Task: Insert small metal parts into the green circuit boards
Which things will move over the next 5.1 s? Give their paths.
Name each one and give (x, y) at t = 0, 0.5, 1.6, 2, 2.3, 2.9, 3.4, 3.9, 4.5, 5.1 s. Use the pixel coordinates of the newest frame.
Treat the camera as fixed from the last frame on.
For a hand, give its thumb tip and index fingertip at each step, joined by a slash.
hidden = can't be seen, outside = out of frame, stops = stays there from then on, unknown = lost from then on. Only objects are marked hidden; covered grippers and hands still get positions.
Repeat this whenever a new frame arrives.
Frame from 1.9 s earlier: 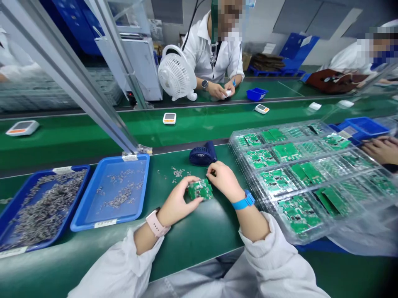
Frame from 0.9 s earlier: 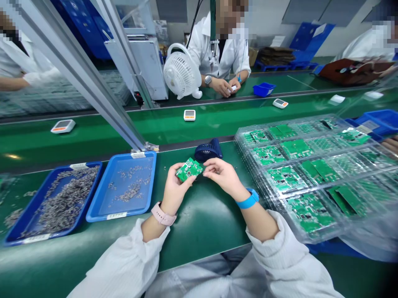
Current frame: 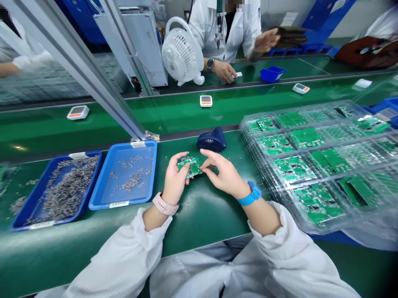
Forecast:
green circuit board: (190, 165) (189, 167) (188, 165) (181, 161) (181, 161) (181, 161) (183, 162) (187, 164) (190, 166) (189, 167)
left hand: (191, 163)/(188, 154) (191, 163)/(189, 154) (186, 161)/(185, 153) (179, 157)/(176, 150) (180, 157)/(177, 150) (179, 157)/(177, 151) (181, 158)/(180, 151) (185, 160)/(185, 153) (189, 162)/(189, 156) (188, 163)/(188, 156)
right hand: (206, 168)/(198, 150) (202, 169)/(205, 141) (202, 168)/(203, 142) (236, 154)/(230, 151) (217, 158)/(217, 155) (225, 154)/(220, 153) (216, 164)/(214, 164) (210, 161)/(208, 163) (205, 167)/(203, 169) (204, 170)/(199, 174)

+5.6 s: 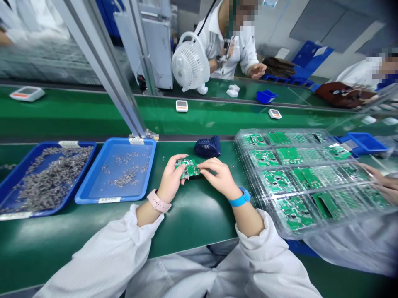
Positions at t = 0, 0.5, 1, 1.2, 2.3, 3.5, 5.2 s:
green circuit board: (188, 168) (185, 167) (185, 168) (187, 166) (216, 166) (253, 137) (255, 140)
left hand: (186, 164)/(186, 156) (185, 163)/(182, 155) (185, 163)/(181, 157) (186, 164)/(183, 156) (175, 154)/(181, 150) (181, 158)/(188, 159) unknown
right hand: (201, 170)/(197, 169) (203, 169)/(198, 166) (198, 172)/(194, 173) (197, 172)/(196, 168) (232, 177)/(228, 179) (254, 142)/(252, 144) (285, 296)/(276, 288)

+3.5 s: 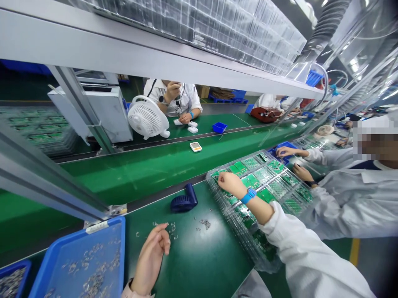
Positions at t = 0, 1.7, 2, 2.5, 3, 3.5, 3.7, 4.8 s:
green circuit board: (284, 219) (284, 219) (284, 219) (284, 219) (285, 221) (175, 247) (159, 241) (161, 237)
right hand: (221, 181)/(220, 183) outside (241, 268)/(234, 266) (308, 253)/(299, 249) (301, 219)/(303, 226) (188, 243)/(184, 248) (178, 233)/(172, 230) (177, 239)/(179, 240)

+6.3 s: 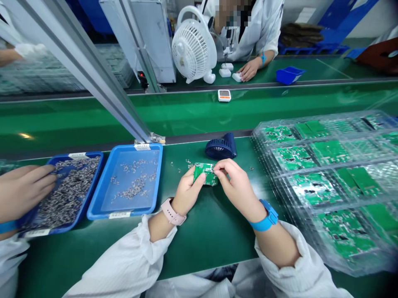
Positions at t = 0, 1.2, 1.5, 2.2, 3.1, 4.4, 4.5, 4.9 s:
green circuit board: (205, 174) (197, 167) (197, 166) (197, 166) (197, 167) (195, 168) stops
left hand: (204, 174)/(211, 175) (194, 164)/(201, 172) (194, 164)/(200, 173) (194, 163)/(201, 172) (194, 164)/(199, 173) (192, 162)/(195, 173) (191, 162)/(195, 174) (190, 163)/(192, 176)
right hand: (218, 170)/(215, 174) (212, 175)/(207, 179) (210, 175)/(205, 179) (253, 163)/(248, 160) (213, 177)/(208, 176) (210, 176)/(205, 179) (209, 177)/(205, 179) (206, 179)/(201, 182)

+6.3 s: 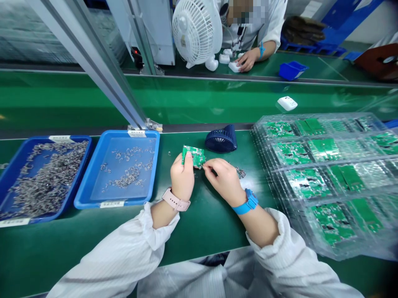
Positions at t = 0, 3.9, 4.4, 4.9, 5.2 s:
green circuit board: (193, 157) hidden hidden (216, 157) (186, 152)

